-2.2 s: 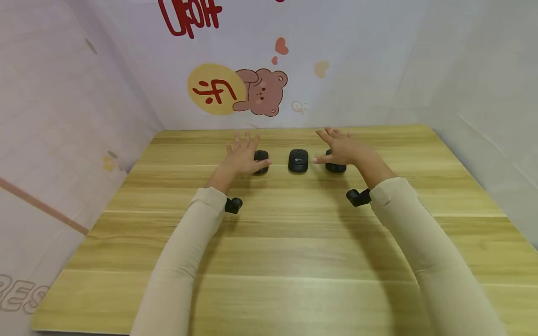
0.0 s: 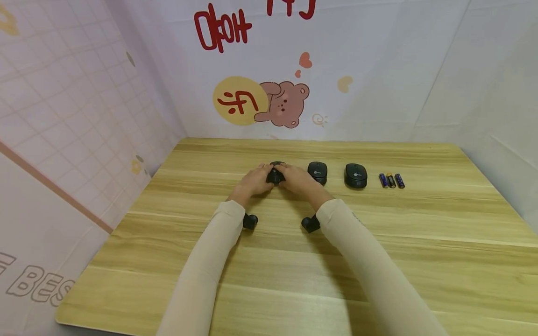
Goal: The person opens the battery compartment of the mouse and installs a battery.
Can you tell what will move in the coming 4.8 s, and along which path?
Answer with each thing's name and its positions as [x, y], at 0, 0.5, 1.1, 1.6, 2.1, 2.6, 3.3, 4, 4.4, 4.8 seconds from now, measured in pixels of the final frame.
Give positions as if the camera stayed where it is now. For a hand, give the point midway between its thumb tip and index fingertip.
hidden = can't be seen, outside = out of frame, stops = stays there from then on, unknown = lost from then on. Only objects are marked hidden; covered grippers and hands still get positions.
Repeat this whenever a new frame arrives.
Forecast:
black wireless mouse: [276, 174] [276, 169] [286, 173] [297, 177] [305, 183] stops
black battery compartment cover: hidden hidden hidden [296, 163] [303, 167] [305, 166] stops
left hand: [274, 174] [273, 170] [285, 171] [296, 169] [304, 170] stops
right hand: [277, 174] [278, 165] [291, 160] [301, 160] [308, 162] [309, 161] [307, 170] stops

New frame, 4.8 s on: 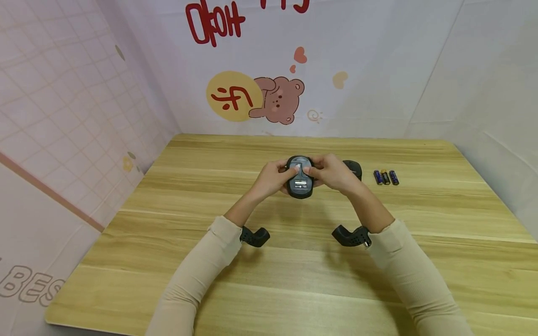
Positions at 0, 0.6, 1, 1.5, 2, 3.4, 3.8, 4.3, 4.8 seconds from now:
black wireless mouse: [300, 178] [301, 179] [302, 180] [302, 181] [303, 181] [300, 179] [295, 181] [277, 183] [265, 190]
black battery compartment cover: [302, 161] [303, 159] [304, 157] [305, 156] [305, 153] [302, 146] [299, 140] [288, 149] [281, 166]
left hand: [300, 166] [301, 166] [302, 166] [301, 168] [302, 168] [300, 166] [295, 169] [276, 172] [263, 178]
right hand: [303, 167] [304, 166] [306, 165] [305, 163] [306, 161] [306, 158] [302, 154] [291, 159] [285, 173]

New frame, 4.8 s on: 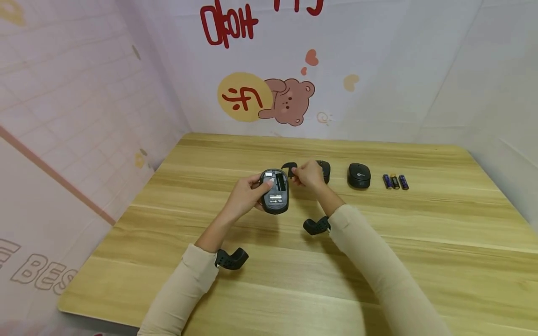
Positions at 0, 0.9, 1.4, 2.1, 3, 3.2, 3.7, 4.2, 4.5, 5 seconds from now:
black wireless mouse: [275, 191] [273, 186] [275, 187] [281, 188] [287, 190] stops
black battery compartment cover: [291, 167] [293, 178] stops
blue AA battery: [388, 181] [388, 181] [388, 181] [388, 181] [388, 181] [388, 179] [387, 179] [386, 171] [385, 169] [381, 164]
left hand: [273, 179] [271, 175] [274, 177] [280, 176] [287, 179] stops
right hand: [294, 174] [296, 185] [296, 185] [326, 160] [388, 175] [389, 180] [389, 181] [387, 171] [385, 168] [379, 164]

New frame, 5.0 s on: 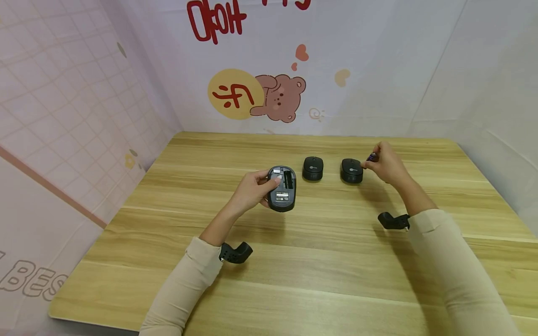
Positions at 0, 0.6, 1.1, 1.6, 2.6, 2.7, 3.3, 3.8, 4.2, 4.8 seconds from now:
black wireless mouse: [282, 189] [282, 188] [284, 189] [286, 192] [294, 197] stops
blue AA battery: [372, 159] [351, 153] [338, 159] [322, 164] [302, 183] stops
left hand: [281, 177] [281, 177] [283, 178] [286, 180] [294, 185] [295, 184] stops
right hand: [371, 159] [350, 150] [339, 152] [322, 158] [304, 168] [303, 170] [301, 174] [300, 179] stops

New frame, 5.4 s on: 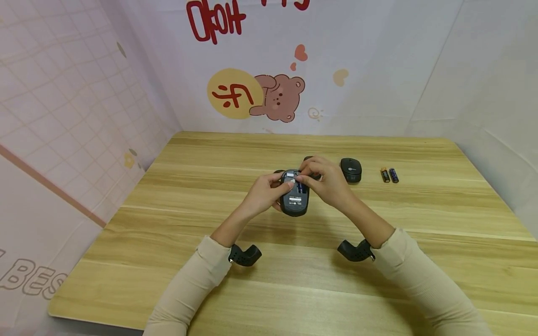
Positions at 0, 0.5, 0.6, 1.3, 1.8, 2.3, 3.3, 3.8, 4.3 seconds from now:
black wireless mouse: [294, 193] [293, 194] [294, 194] [293, 193] [289, 189] [279, 183] [257, 173] stops
blue AA battery: [301, 184] [300, 185] [300, 185] [299, 185] [295, 180] [284, 175] [263, 169] stops
left hand: [294, 179] [293, 180] [294, 180] [294, 181] [289, 177] [276, 170] [254, 164] stops
right hand: [300, 180] [299, 181] [299, 181] [298, 182] [303, 175] [312, 170] [315, 175] stops

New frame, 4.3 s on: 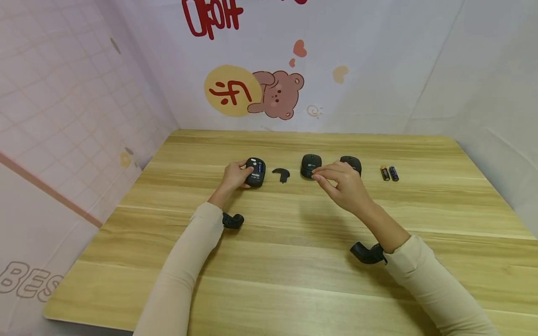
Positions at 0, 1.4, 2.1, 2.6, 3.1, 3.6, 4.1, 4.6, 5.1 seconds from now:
left hand: [251, 164] [237, 158] [301, 161] [311, 166] [310, 166] [306, 162] [307, 153] [310, 154] [309, 158]
right hand: [314, 178] [319, 165] [313, 166] [313, 169] [317, 169] [316, 162] [316, 155] [319, 154] [318, 162]

